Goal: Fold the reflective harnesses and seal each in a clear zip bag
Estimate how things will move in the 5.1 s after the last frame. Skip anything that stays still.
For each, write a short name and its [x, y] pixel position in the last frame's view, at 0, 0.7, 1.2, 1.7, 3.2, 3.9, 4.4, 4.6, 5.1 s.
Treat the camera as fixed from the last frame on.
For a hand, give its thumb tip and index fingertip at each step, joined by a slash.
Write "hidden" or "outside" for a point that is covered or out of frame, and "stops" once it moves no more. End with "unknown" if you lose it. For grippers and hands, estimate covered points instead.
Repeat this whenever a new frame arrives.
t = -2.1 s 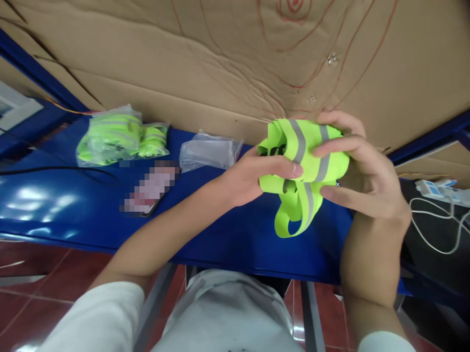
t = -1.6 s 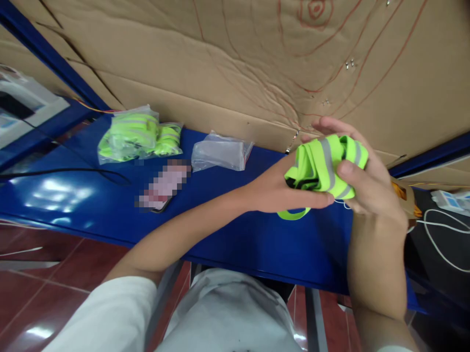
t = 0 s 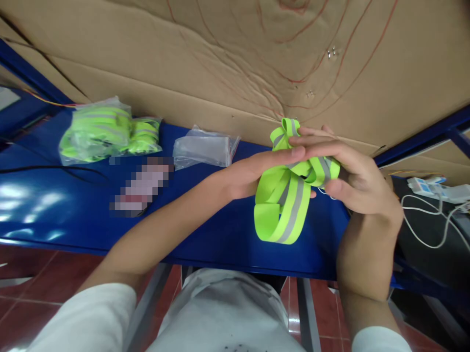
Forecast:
neon yellow reflective harness: [292, 178] [296, 153] [299, 138] [288, 140] [280, 198] [292, 190] [281, 200] stops
clear zip bag: [205, 149] [205, 149] [205, 149] [205, 149] [207, 150] [243, 186] [233, 191] [234, 192] [232, 196]
left hand: [312, 144]/[325, 162] [286, 165]/[294, 157] [285, 105]/[299, 119] unknown
right hand: [310, 184]/[291, 162] [293, 156]/[295, 142] [295, 147]/[300, 112] [311, 151]/[329, 95] [278, 195]/[278, 184] [291, 184]/[291, 175] [276, 195]/[280, 187] [275, 195]/[281, 191] [277, 203]/[281, 187]

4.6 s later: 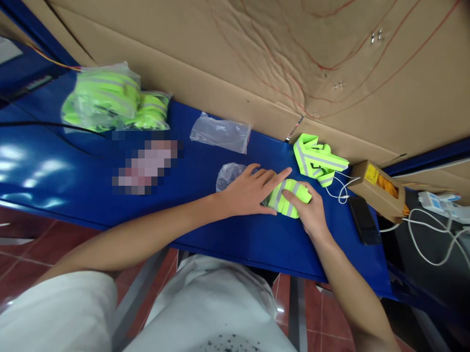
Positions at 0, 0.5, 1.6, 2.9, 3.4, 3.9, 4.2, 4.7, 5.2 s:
neon yellow reflective harness: [289, 198] [289, 201] [278, 205] [250, 224] [246, 222] [246, 225] [247, 228] [247, 235] [245, 240]
clear zip bag: [241, 183] [240, 187] [250, 211] [251, 213] [248, 210] [249, 212] [249, 216] [249, 223] [247, 230]
left hand: [275, 213]/[289, 170] [278, 222]/[301, 178] [286, 217]/[274, 198] [259, 173]/[268, 190] [251, 168]/[261, 182] [255, 174]/[264, 187] [256, 178]/[266, 190] [261, 189]/[266, 195] [264, 199]/[263, 207]
right hand: [284, 192]/[290, 188] [286, 200]/[291, 184] [282, 208]/[283, 195] [283, 198]/[284, 202] [279, 204]/[284, 212] [278, 208]/[282, 211] [275, 208]/[278, 212] [273, 211]/[277, 216] [267, 214]/[270, 213]

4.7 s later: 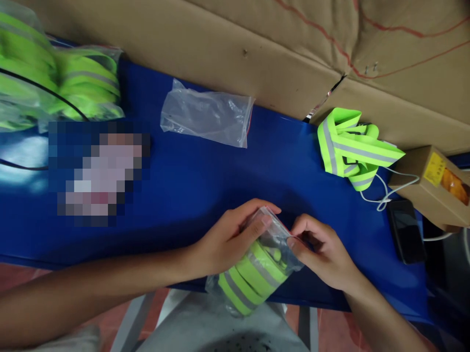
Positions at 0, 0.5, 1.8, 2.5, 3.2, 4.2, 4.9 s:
neon yellow reflective harness: [252, 277] [249, 286] [257, 273] [271, 149] [271, 149] outside [113, 73]
clear zip bag: [253, 266] [251, 277] [259, 274] [270, 150] [270, 150] outside [113, 73]
clear zip bag: [207, 115] [207, 115] [207, 115] [207, 115] [196, 104] [166, 140] [234, 150]
left hand: [271, 215]/[277, 215] [275, 227]/[274, 234] [280, 232]/[280, 227] [241, 133]/[244, 97] [212, 139]/[222, 116] outside [259, 189]/[259, 166]
right hand: [287, 239]/[294, 246] [279, 244]/[283, 242] [285, 234]/[288, 235] [326, 210]/[319, 195] [320, 195]/[315, 186] [297, 200]/[295, 186] [322, 180]/[338, 154]

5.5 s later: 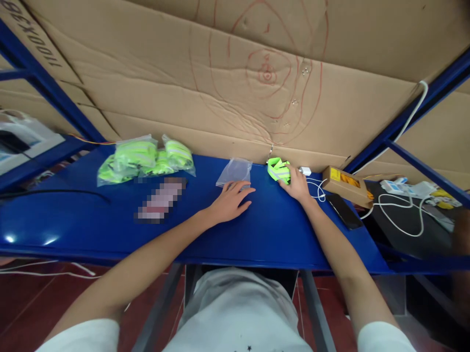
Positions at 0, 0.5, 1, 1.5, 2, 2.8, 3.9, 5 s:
neon yellow reflective harness: [280, 171] [269, 185] [260, 211] [257, 210] [262, 223] [255, 228] [256, 231] [242, 168]
left hand: [250, 201]/[256, 191] [243, 190]/[249, 180] [254, 211]/[259, 207] [253, 215]/[247, 220] [255, 211]/[261, 195] [256, 198]/[255, 194] [258, 215]/[258, 206] [31, 97]/[61, 104]
right hand: [281, 180]/[286, 166] [270, 195]/[257, 187] [263, 205]/[259, 194] [265, 203]/[261, 192] [271, 200]/[262, 199] [259, 216]/[258, 189] [271, 205]/[253, 196] [364, 181]/[383, 175]

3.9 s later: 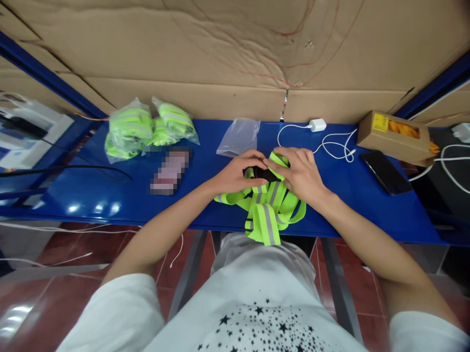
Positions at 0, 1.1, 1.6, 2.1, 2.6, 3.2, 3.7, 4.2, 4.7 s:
neon yellow reflective harness: [267, 200] [239, 124] [266, 161] [281, 168] [284, 172] [280, 180] stops
left hand: [268, 184]/[269, 173] outside outside/[30, 80] [5, 67]/[79, 104] [142, 81]/[154, 87] [273, 166]/[270, 151] [280, 170]/[275, 154] [278, 167]/[274, 150] [279, 170]/[275, 156]
right hand: [285, 171]/[262, 161] [432, 126]/outside [453, 120]/[426, 124] outside [403, 102]/[395, 97] [289, 161]/[265, 142] [291, 161]/[270, 141] [292, 156]/[277, 138] [293, 157]/[278, 137]

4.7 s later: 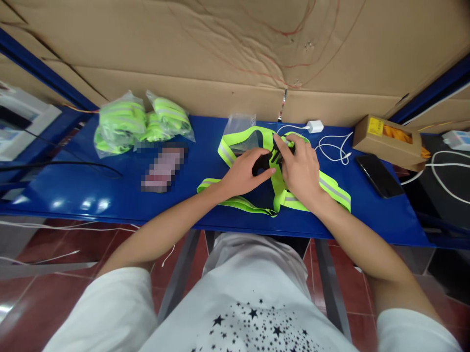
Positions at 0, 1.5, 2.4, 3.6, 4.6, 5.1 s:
neon yellow reflective harness: [277, 179] [277, 178] [274, 181] [274, 185] [297, 189] [282, 183]
left hand: [275, 170]/[272, 155] [272, 156]/[267, 152] [264, 157]/[261, 140] [274, 169]/[281, 163] unknown
right hand: [289, 158]/[275, 136] [273, 158]/[273, 138] [263, 173]/[261, 146] [299, 140]/[281, 151] [327, 126]/[299, 132] [305, 150]/[287, 161]

